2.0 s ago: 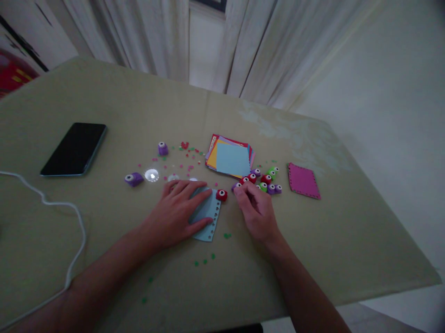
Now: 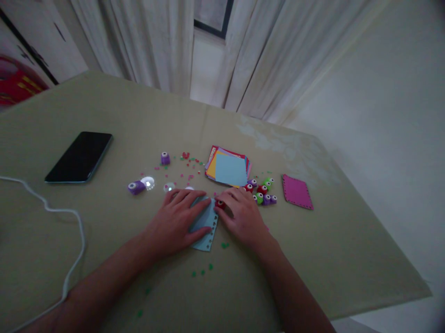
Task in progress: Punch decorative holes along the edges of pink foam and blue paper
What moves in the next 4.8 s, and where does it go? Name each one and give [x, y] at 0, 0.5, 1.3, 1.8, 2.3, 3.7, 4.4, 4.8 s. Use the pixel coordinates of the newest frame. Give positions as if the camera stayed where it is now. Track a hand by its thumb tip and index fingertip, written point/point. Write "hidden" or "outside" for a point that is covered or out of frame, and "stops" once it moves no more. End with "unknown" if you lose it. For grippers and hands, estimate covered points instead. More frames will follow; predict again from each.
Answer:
right hand: [217, 205]/[215, 200] [222, 207]/[217, 197] [221, 204]/[220, 201] [220, 205]/[220, 201] [220, 205]/[220, 201] [212, 180]/[221, 201] [217, 184]/[230, 198] [222, 202]/[226, 200]

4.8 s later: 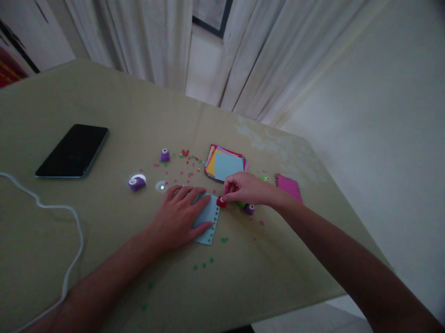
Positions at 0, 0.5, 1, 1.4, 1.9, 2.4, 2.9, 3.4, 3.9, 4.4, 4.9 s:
light blue paper with punched edge: [200, 216] [200, 216] [200, 216] [200, 216] [200, 216] [196, 207] [194, 211] [195, 200] stops
red craft punch: [222, 202] [221, 202] [222, 201] [224, 200] [228, 196] [229, 196] [229, 197] [230, 196] [233, 196] [244, 197] [244, 197]
purple craft punch: [137, 183] [137, 183] [137, 183] [137, 183] [137, 183] [137, 183] [137, 183] [137, 183] [147, 180] [199, 200] [216, 202]
left hand: [209, 220]/[211, 199] [209, 220]/[211, 199] [209, 220]/[212, 199] [209, 220]/[210, 199] [208, 220]/[210, 199] [202, 214]/[205, 193] [198, 216]/[201, 193] [199, 203]/[199, 190] [156, 174]/[149, 173] [202, 202]/[208, 188] [207, 210]/[219, 194]
right hand: [221, 199]/[225, 197] [222, 202]/[223, 204] [225, 200]/[226, 202] [223, 198]/[219, 194] [228, 199]/[223, 193] [229, 198]/[224, 191] [226, 198]/[223, 191] [226, 196]/[223, 190] [229, 194]/[227, 192] [212, 206]/[215, 192] [209, 208]/[209, 195]

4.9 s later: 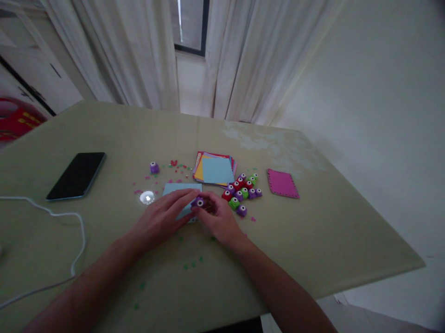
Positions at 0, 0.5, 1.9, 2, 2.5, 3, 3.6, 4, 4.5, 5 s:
light blue paper with punched edge: [181, 202] [183, 202] [178, 202] [178, 202] [178, 204] [178, 212] [179, 210] [180, 208] [177, 202] [178, 202]
purple craft punch: [198, 203] [209, 194] [205, 198] stops
left hand: [192, 212]/[200, 194] [191, 222]/[191, 194] [189, 205]/[185, 192] [189, 205]/[186, 192] [190, 207]/[188, 193] [190, 208]/[187, 195] [189, 227]/[192, 196] [190, 223]/[192, 196] [188, 205]/[188, 194] [191, 204]/[189, 198]
right hand: [192, 209]/[194, 197] [211, 189]/[200, 191] [203, 200]/[204, 192] [203, 200]/[204, 193] [202, 202]/[199, 190] [204, 202]/[205, 190] [207, 200]/[207, 190] [206, 200]/[207, 190] [203, 204]/[204, 193] [204, 203]/[204, 191]

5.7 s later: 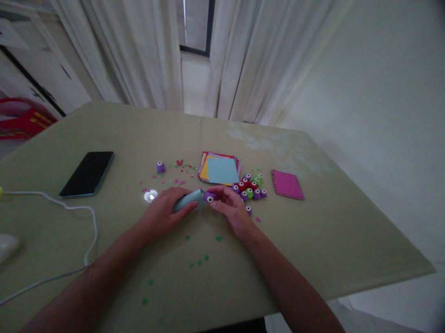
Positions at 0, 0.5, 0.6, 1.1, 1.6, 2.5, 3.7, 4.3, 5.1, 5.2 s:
purple craft punch: [209, 197] [209, 198] [209, 197] [209, 197] [209, 197] [207, 199] [206, 214] [204, 217] stops
left hand: [197, 203]/[194, 197] [197, 203]/[194, 198] [197, 203]/[194, 198] [196, 202]/[193, 198] [196, 202]/[193, 197] [196, 202]/[193, 197] [198, 205]/[195, 201] [199, 210]/[198, 200] [189, 225]/[196, 203] [190, 224]/[197, 203]
right hand: [209, 203]/[209, 191] [207, 204]/[207, 191] [208, 203]/[207, 190] [208, 203]/[208, 190] [208, 202]/[207, 190] [207, 206]/[205, 193] [206, 219]/[201, 201] [203, 219]/[207, 209] [202, 222]/[201, 212] [203, 221]/[201, 213]

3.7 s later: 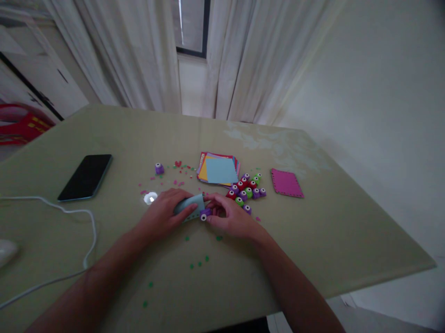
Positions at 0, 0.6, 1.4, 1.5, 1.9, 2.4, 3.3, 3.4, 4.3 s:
purple craft punch: [206, 215] [203, 217] [202, 216] [202, 216] [202, 216] [203, 217] [203, 218] [203, 217] [198, 219]
left hand: [197, 205]/[194, 202] [198, 210]/[197, 200] [189, 226]/[195, 204] [189, 225]/[196, 203] [190, 223]/[196, 202] [191, 222]/[195, 199] stops
right hand: [205, 219]/[200, 201] [202, 220]/[206, 209] [201, 222]/[200, 213] [202, 222]/[200, 214] [203, 221]/[200, 214] [204, 222]/[201, 215] [203, 223]/[201, 216] [203, 223]/[200, 215] [193, 192]/[209, 213]

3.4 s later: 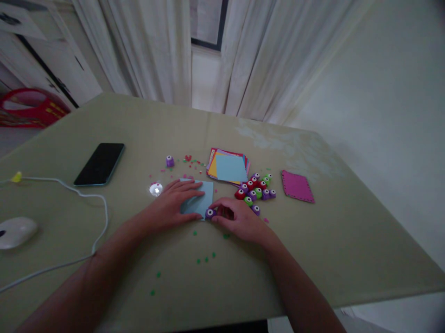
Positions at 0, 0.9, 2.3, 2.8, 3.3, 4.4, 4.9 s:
purple craft punch: [211, 214] [208, 216] [208, 216] [217, 206] [229, 201] hidden hidden
purple craft punch: [170, 162] [170, 162] [170, 162] [170, 162] [170, 162] [178, 156] [223, 195]
left hand: [200, 216]/[204, 194] [200, 215]/[204, 194] [200, 217]/[203, 194] [198, 217]/[203, 194] [199, 216]/[204, 193] [202, 211]/[203, 191] [203, 201]/[205, 191]
right hand: [211, 219]/[209, 211] [206, 188]/[220, 211] [211, 197]/[223, 207] [216, 210]/[213, 204] [225, 202]/[228, 199] [173, 161]/[174, 153] [222, 199]/[220, 192]

